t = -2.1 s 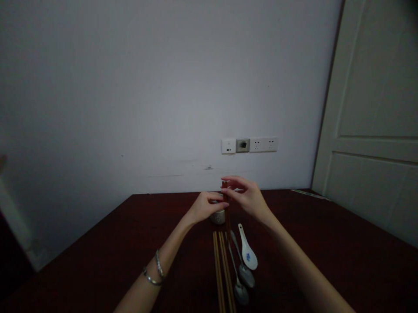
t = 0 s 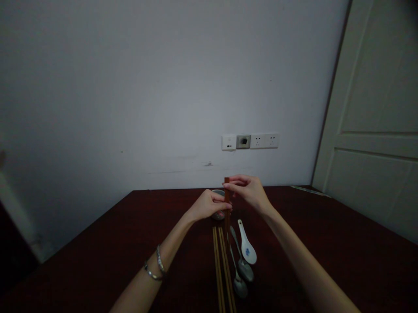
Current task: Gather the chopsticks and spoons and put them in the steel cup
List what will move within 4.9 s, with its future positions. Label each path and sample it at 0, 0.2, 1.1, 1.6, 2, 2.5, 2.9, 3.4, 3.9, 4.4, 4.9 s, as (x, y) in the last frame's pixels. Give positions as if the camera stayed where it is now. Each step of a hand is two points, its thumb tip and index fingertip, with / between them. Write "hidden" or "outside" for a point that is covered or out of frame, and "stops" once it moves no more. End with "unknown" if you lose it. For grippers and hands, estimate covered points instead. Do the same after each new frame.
pair of reddish-brown chopsticks: (227, 213) (227, 214) (227, 214) (225, 215) (225, 216) (225, 214) (218, 183) (217, 168) (215, 183) (215, 186) (215, 187)
left hand: (232, 207)/(233, 209) (232, 207)/(233, 209) (232, 207)/(232, 211) (230, 205)/(230, 209) (230, 206)/(230, 210) (229, 204)/(229, 207) (206, 187)/(208, 189) (189, 200)/(191, 204) stops
right hand: (226, 186)/(227, 182) (226, 186)/(227, 183) (226, 187)/(226, 182) (224, 190)/(224, 183) (223, 190)/(224, 187) (222, 187)/(223, 185) (217, 162)/(219, 161) (215, 148)/(218, 147) (213, 167)/(215, 166) (213, 172)/(215, 171) (213, 174)/(215, 173)

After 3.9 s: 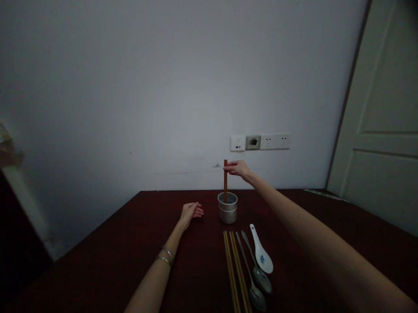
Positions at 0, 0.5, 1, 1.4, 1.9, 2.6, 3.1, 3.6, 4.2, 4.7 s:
left hand: (198, 202)/(201, 206) (199, 203)/(201, 207) (199, 203)/(201, 207) (198, 203)/(201, 207) (199, 203)/(201, 207) (200, 203)/(202, 208) (203, 209)/(205, 212) (225, 240)/(221, 246) (230, 243)/(223, 242) (232, 242)/(224, 237)
right hand: (223, 168)/(225, 167) (223, 173)/(224, 172) (223, 176)/(224, 174) (221, 180)/(223, 178) (225, 182)/(226, 179) (262, 222)/(264, 215) (264, 223)/(264, 217) stops

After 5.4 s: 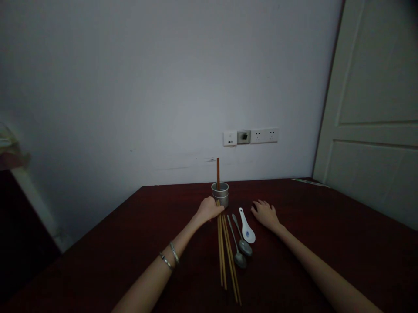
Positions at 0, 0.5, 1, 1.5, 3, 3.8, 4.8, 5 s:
pair of light bamboo chopsticks: (221, 241) (223, 211) (226, 213) (229, 202) (229, 202) (229, 202) (229, 202) (228, 198)
left hand: (221, 207)/(218, 212) (220, 178)/(218, 183) (226, 179)/(223, 182) (227, 172)/(226, 172) (231, 170)/(230, 170) stops
right hand: (253, 208)/(254, 203) (227, 189)/(223, 185) (223, 192)/(219, 192) (226, 187)/(220, 189) (226, 187)/(221, 191) (226, 187)/(221, 191) (225, 190)/(221, 191) (234, 180)/(229, 177)

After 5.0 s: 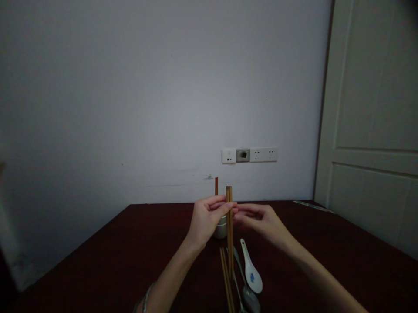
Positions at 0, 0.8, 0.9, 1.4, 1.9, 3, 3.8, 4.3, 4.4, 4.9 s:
pair of light bamboo chopsticks: (230, 234) (234, 240) (234, 240) (230, 233) (221, 226) (228, 204) (224, 197) (221, 201) stops
left hand: (235, 204)/(234, 200) (239, 208)/(240, 203) (240, 209)/(240, 204) (235, 205)/(236, 199) (222, 196)/(222, 193) (203, 193)/(205, 196) (194, 213)/(195, 218) stops
right hand: (239, 214)/(232, 208) (236, 196)/(230, 194) (236, 196)/(231, 194) (238, 193)/(232, 185) (223, 222)/(217, 219) (226, 198)/(226, 199) (221, 191)/(222, 193) (219, 201)/(219, 201) stops

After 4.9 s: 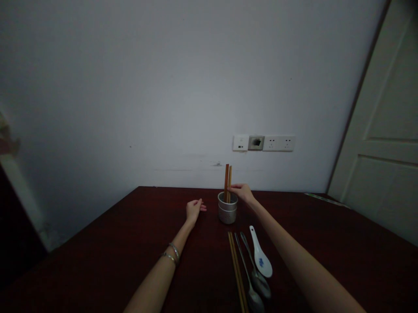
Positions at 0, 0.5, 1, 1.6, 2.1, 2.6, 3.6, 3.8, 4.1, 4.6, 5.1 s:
pair of light bamboo chopsticks: (237, 273) (237, 273) (237, 273) (237, 273) (237, 273) (237, 273) (239, 283) (238, 283) (239, 284) (238, 258) (242, 237)
left hand: (202, 198)/(204, 204) (202, 199)/(203, 204) (202, 199)/(204, 204) (204, 199)/(205, 204) (203, 201)/(205, 205) (206, 217)/(207, 219) (237, 242)/(229, 243) (238, 243)/(229, 238) (239, 241)/(231, 239) (236, 214)/(234, 220) (242, 194)/(237, 200)
right hand: (228, 190)/(228, 188) (228, 190)/(228, 189) (228, 193)/(228, 191) (262, 210)/(260, 208) (268, 220)/(266, 215) (268, 220)/(267, 215) stops

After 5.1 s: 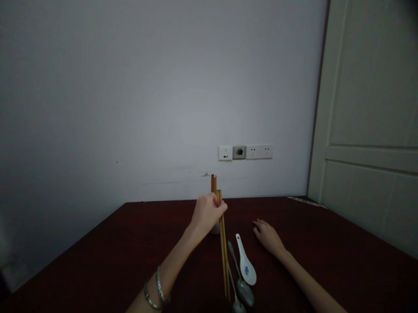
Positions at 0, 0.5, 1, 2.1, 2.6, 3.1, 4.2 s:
pair of light bamboo chopsticks: (223, 245) (220, 235) (219, 236) (225, 233) (225, 236) stops
left hand: (223, 202)/(219, 208) (220, 200)/(216, 205) (221, 201)/(217, 206) (227, 197)/(228, 205) stops
right hand: (257, 228)/(254, 223) (223, 220)/(215, 213) (217, 223)/(212, 220) (223, 227)/(216, 224) (222, 226)/(216, 228) (223, 225)/(215, 223) (222, 222)/(218, 224)

